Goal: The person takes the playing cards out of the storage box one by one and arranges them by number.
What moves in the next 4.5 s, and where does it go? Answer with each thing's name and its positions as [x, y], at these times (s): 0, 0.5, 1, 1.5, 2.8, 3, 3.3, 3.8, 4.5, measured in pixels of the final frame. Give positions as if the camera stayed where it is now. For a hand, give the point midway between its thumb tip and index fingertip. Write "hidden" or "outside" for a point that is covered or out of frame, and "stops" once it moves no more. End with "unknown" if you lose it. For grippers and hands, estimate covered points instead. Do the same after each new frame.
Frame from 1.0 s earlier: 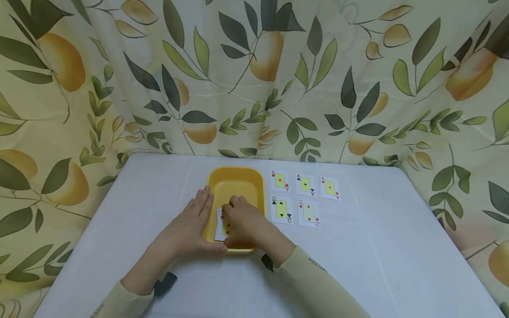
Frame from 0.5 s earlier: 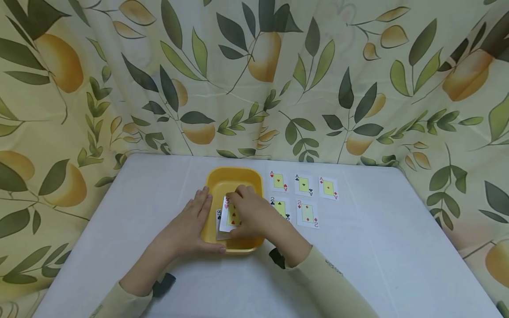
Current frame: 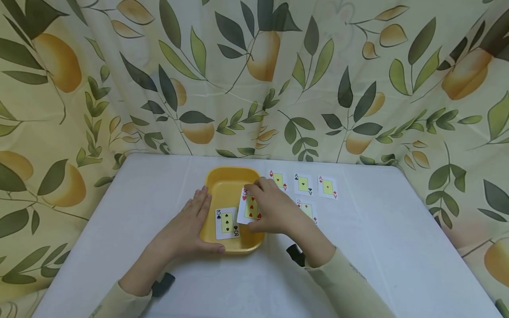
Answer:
ten of hearts playing card: [251, 208] [271, 209] [285, 219] [286, 230] [284, 241] stops
right hand: [255, 206] [274, 208] [287, 218] [288, 230] [282, 231] [274, 221] [256, 218] [235, 225] [229, 229]

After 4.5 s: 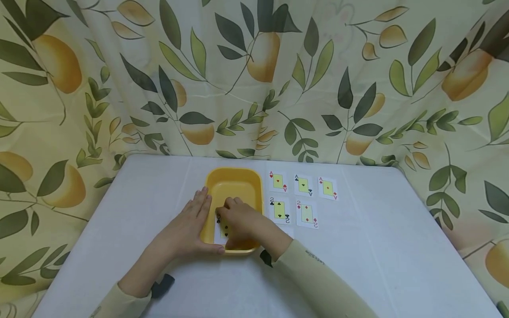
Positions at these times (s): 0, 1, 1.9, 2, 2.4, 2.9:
ten of spades playing card: [225, 228] [225, 231] [246, 216] [251, 214] [270, 215] [293, 219]
right hand: [229, 230] [225, 237] [248, 216] [254, 216] [270, 216] [290, 219]

